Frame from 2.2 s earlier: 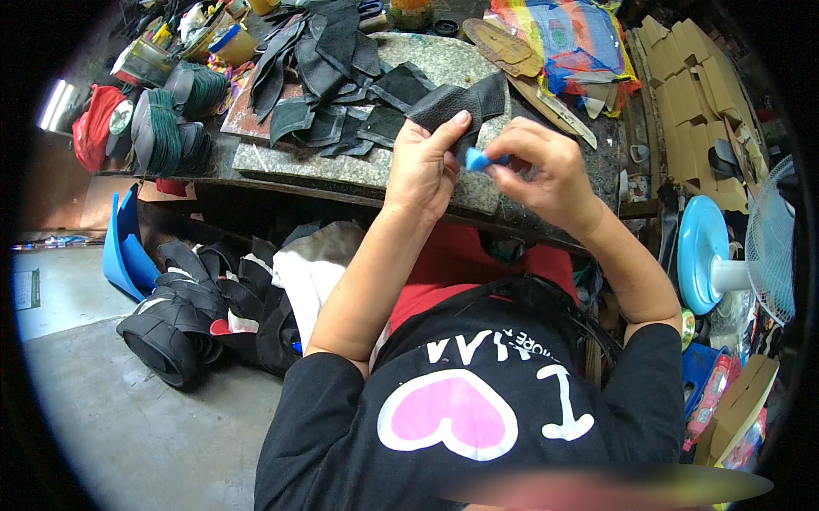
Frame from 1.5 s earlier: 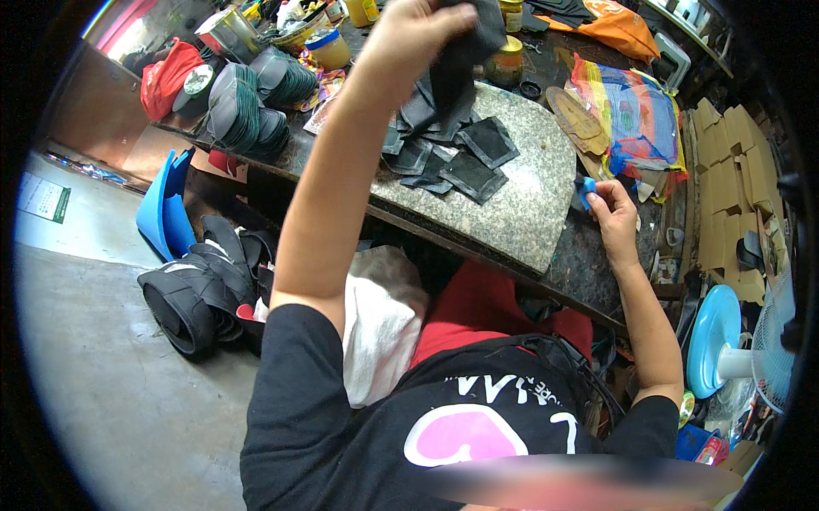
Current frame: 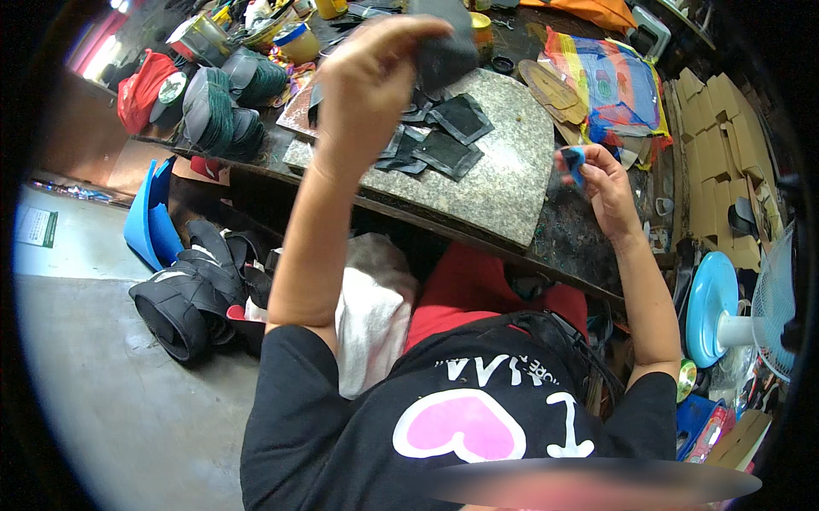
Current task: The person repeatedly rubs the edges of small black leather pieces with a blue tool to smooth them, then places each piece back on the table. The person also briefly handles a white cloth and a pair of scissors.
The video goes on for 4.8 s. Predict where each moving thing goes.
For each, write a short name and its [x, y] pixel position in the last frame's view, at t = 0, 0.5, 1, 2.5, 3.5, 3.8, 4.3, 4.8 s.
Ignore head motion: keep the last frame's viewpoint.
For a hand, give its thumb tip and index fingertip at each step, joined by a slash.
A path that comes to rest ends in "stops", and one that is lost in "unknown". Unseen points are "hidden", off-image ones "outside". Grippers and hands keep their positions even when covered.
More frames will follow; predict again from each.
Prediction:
small blue edge tool: [575, 164] [549, 198] [518, 230] [559, 161] [579, 148] [555, 177] [560, 166] [568, 171]
black leather piece: [444, 45] [531, 185] [485, 197] [512, 201] [513, 156] [522, 150] [525, 158] [515, 148]
left hand: [413, 53]/[439, 28] [501, 177]/[511, 162] [489, 141]/[498, 146] [526, 157]/[528, 178] [509, 158]/[523, 162] [522, 158]/[529, 147] [538, 197]/[532, 149] [533, 177]/[519, 144]
right hand: [581, 163]/[575, 154] [556, 207]/[551, 196] [532, 233]/[529, 219] [563, 173]/[563, 166] [586, 150]/[579, 142] [558, 191]/[557, 179] [569, 171]/[565, 162] [564, 189]/[563, 179]

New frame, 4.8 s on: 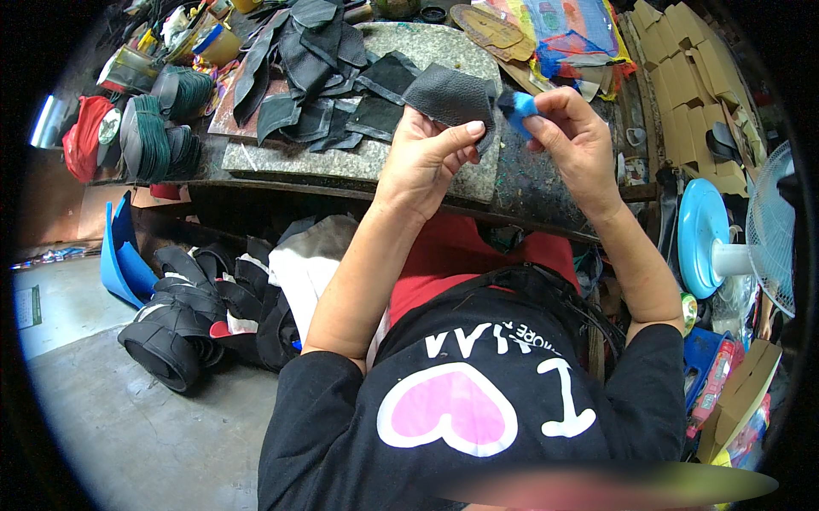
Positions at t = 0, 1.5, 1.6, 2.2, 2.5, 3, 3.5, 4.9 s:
small blue edge tool: [520, 111] [541, 118] [541, 121] [541, 120] [540, 119] [543, 117] [523, 110] [489, 159]
black leather piece: [453, 97] [470, 96] [423, 33] [336, 26] hidden hidden hidden hidden
black leather piece: hidden hidden hidden hidden [263, 76] [337, 81] [500, 124] [462, 150]
left hand: [480, 124]/[459, 91] [464, 113]/[466, 80] [403, 16]/[416, 4] [322, 8]/[312, 8] [281, 34]/[263, 36] outside [479, 160]/[497, 131] [460, 106]/[474, 121]
right hand: [518, 132]/[515, 121] [548, 122]/[548, 117] [543, 127]/[543, 122] [543, 121]/[543, 114] [543, 121]/[543, 115] [547, 115]/[544, 109] [536, 110]/[521, 99] [503, 161]/[491, 149]

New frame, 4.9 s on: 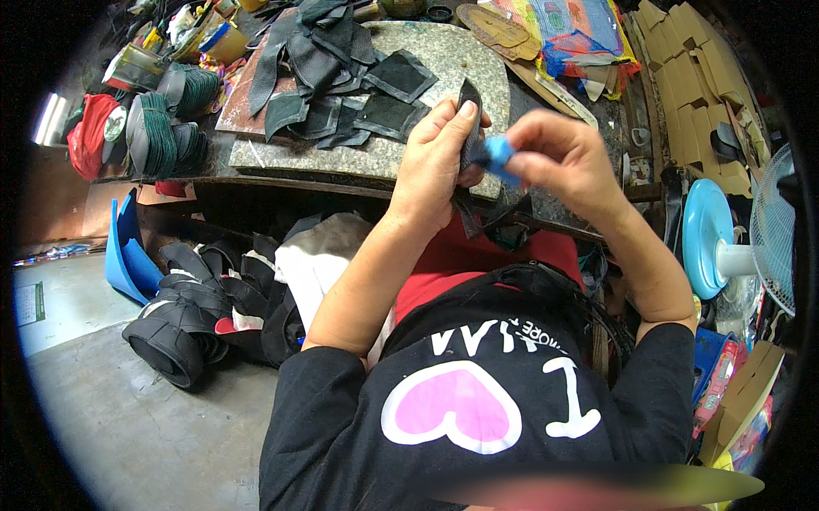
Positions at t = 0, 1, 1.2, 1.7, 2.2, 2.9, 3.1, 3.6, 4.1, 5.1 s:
small blue edge tool: [496, 156] [515, 122] [518, 98] [503, 133] [531, 94] [508, 126] [482, 173] [506, 135] [524, 113] [506, 158]
black leather piece: [470, 147] [479, 166] [487, 155] [494, 129] [500, 111] [472, 101] [462, 101] [470, 105] [496, 111] [474, 105]
left hand: [468, 103]/[481, 118] [489, 126]/[496, 143] [487, 113]/[491, 122] [441, 62]/[473, 69] [500, 130]/[518, 152] [479, 116]/[481, 102] [471, 113]/[472, 105] [472, 111]/[483, 122] [482, 121]/[493, 139] [487, 125]/[471, 105]
right hand: [510, 158]/[499, 147] [529, 125]/[531, 112] [528, 109]/[527, 101] [513, 138]/[502, 129] [539, 94]/[525, 87] [518, 139]/[513, 127] [500, 176]/[500, 162] [522, 144]/[520, 131] [531, 121]/[532, 108] [522, 173]/[519, 156]

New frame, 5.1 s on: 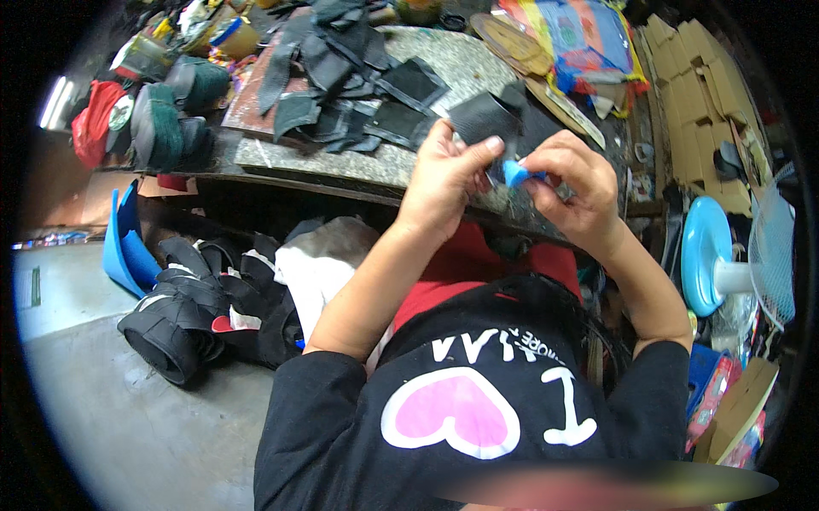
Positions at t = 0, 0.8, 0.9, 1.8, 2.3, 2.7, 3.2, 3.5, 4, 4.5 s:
small blue edge tool: [516, 172] [545, 141] [544, 141] [547, 138] [543, 150] [496, 208] [585, 158] [541, 201] [512, 194] [519, 140]
black leather piece: [486, 118] outside outside hidden hidden hidden hidden hidden hidden hidden
black leather piece: [274, 74] hidden hidden [263, 14] [420, 63] [485, 162] [571, 152] [535, 147] [481, 160] [472, 141]
thin pale string: hidden hidden hidden hidden [303, 29] [362, 60] [184, 135] [274, 176] stops
left hand: [498, 138]/[482, 117] outside outside outside [392, 60]/[419, 43] [438, 162]/[461, 141] [156, 183]/[121, 177] [417, 164]/[431, 160] [474, 159]/[474, 126] [466, 120]/[479, 129]
right hand: [531, 187]/[529, 172] [549, 145]/[549, 137] [549, 145]/[549, 137] [552, 141]/[549, 133] [561, 159]/[549, 140] [511, 209]/[500, 198] [587, 164]/[579, 147] [551, 208]/[545, 190] [523, 202]/[515, 188] [528, 155]/[521, 141]

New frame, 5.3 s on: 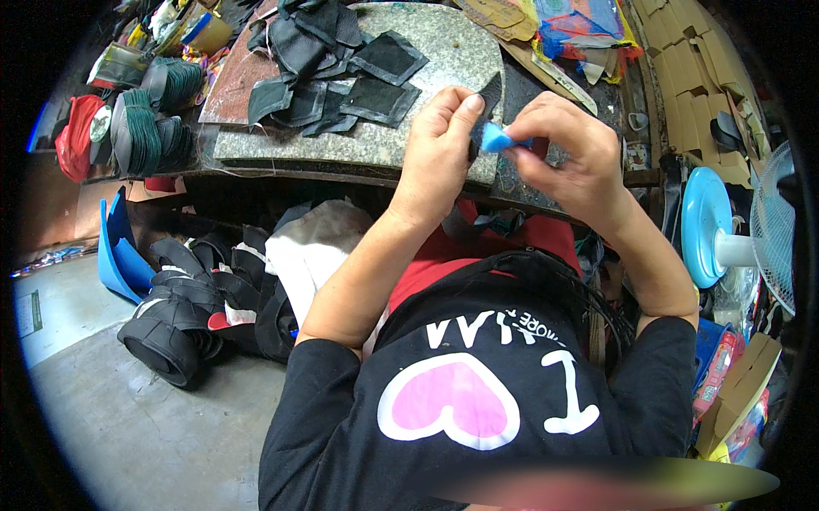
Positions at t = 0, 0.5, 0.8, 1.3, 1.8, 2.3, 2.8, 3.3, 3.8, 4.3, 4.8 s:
small blue edge tool: [495, 138] [508, 117] [517, 112] [562, 42] [533, 106] [520, 103] [530, 84] [546, 106] [549, 100] [546, 103] [541, 98]
black leather piece: [484, 115] [483, 147] [473, 126] [516, 121] [490, 95] [478, 96] [491, 107] [363, 9] hidden hidden hidden
left hand: [473, 95]/[484, 112] [479, 108]/[488, 124] [466, 100]/[468, 106] [520, 190]/[523, 165] [478, 104]/[488, 101] [479, 106]/[485, 116] [509, 139]/[505, 143] [373, 39]/[370, 13] [266, 23]/[251, 24] [318, 31]/[309, 5] [327, 30]/[313, 3]
right hand: [520, 145]/[517, 131] [526, 125]/[526, 113] [533, 116]/[519, 105] [577, 54]/[564, 42] [546, 107]/[534, 94] [527, 113]/[522, 103] [537, 99]/[536, 87] [554, 110]/[550, 90] [558, 107]/[557, 85] [555, 112]/[555, 104] [559, 107]/[555, 101]

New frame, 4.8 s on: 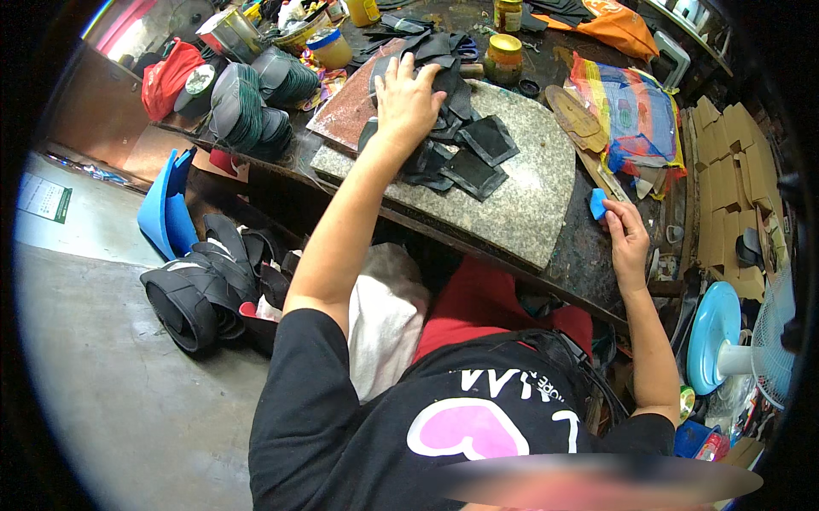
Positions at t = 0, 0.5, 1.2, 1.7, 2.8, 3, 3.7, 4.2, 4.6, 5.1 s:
small blue edge tool: [598, 204] [581, 225] stops
white cloth: [384, 319] [384, 319] [384, 319] [372, 323] [353, 277] stops
left hand: [442, 94]/[438, 65] [549, 294]/[553, 287] [258, 285]/[246, 285] [403, 309]/[387, 286] [497, 288]/[505, 278] [537, 289]/[549, 282] [576, 261]/[592, 230] [572, 260]/[588, 227] [576, 268]/[590, 231] [583, 267]/[586, 225]
right hand: [609, 214]/[607, 208] [614, 212]/[613, 200] [626, 205]/[626, 193] [626, 203]/[626, 192] [703, 269]/[703, 256] [710, 301]/[710, 292] [707, 372]/[707, 365] [709, 380]/[710, 372] [689, 312]/[700, 293] [641, 141]/[658, 129]

